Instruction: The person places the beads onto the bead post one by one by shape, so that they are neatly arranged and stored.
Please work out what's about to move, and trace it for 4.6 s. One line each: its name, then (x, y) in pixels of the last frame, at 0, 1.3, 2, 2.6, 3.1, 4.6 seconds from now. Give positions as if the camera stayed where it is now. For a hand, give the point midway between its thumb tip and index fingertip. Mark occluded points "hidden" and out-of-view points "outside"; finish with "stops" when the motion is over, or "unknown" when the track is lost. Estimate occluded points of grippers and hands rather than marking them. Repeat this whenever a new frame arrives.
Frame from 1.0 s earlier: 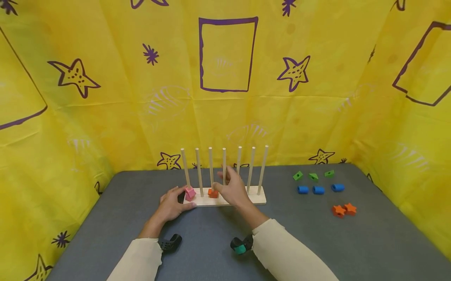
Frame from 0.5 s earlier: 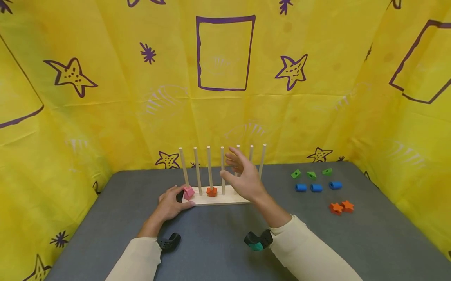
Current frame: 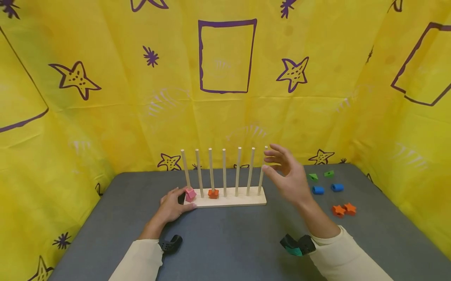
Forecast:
orange star bead: (350, 209) (350, 209) (350, 209) (348, 208) (352, 203) (323, 159)
right hand: (265, 157) (361, 183) (357, 197) (348, 206) (349, 202) (322, 157)

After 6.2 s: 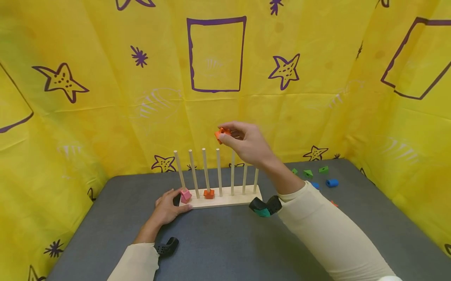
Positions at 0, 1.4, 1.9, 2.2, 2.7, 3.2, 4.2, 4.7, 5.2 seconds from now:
orange star bead: (222, 135) (204, 154) (205, 161) (206, 168) (207, 176) (207, 182) (208, 188) stops
right hand: (215, 133) (198, 149) (200, 157) (201, 163) (202, 172) (203, 177) (204, 183) (215, 180) (238, 175)

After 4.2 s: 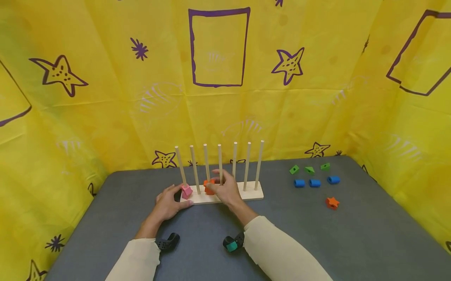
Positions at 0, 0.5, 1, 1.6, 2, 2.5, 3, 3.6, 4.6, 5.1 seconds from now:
orange star bead: (333, 203) (333, 203) (333, 203) (333, 203) (333, 203) (333, 203) (333, 203) (331, 203) (327, 192) (317, 175)
right hand: (206, 179) (216, 176) (240, 171) (282, 169) (310, 169) (339, 174) (341, 188) (335, 197) (323, 192) (315, 173)

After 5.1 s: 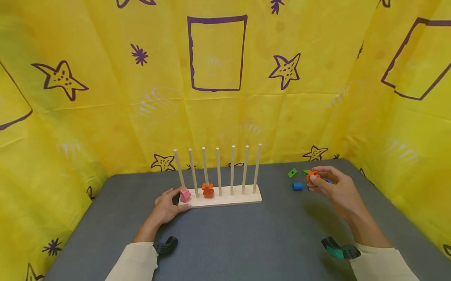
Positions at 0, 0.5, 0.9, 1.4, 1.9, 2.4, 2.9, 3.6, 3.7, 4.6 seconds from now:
orange star bead: (313, 177) (291, 156) (261, 144) (227, 134) (206, 137) (204, 148) (205, 158) (207, 175) (207, 176) (207, 181)
right hand: (312, 175) (290, 154) (259, 141) (223, 131) (199, 135) (197, 144) (200, 153) (201, 169) (202, 171) (206, 176)

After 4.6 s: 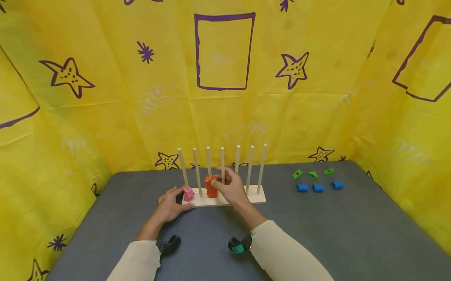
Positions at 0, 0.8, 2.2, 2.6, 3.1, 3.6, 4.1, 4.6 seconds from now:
blue cylinder bead: (338, 185) (338, 185) (338, 185) (338, 185) (338, 185) (341, 185) (345, 181) (345, 173)
right hand: (210, 176) (238, 173) (342, 164) (353, 171) (346, 176) (340, 180) (342, 176) (341, 168)

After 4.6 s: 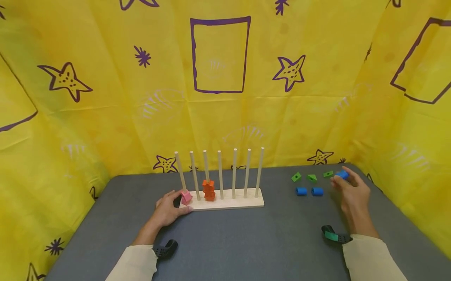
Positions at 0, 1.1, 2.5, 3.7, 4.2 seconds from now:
blue cylinder bead: (342, 176) (281, 142) (235, 146) (234, 164) (234, 170)
right hand: (339, 171) (280, 139) (231, 145) (231, 165) (230, 172)

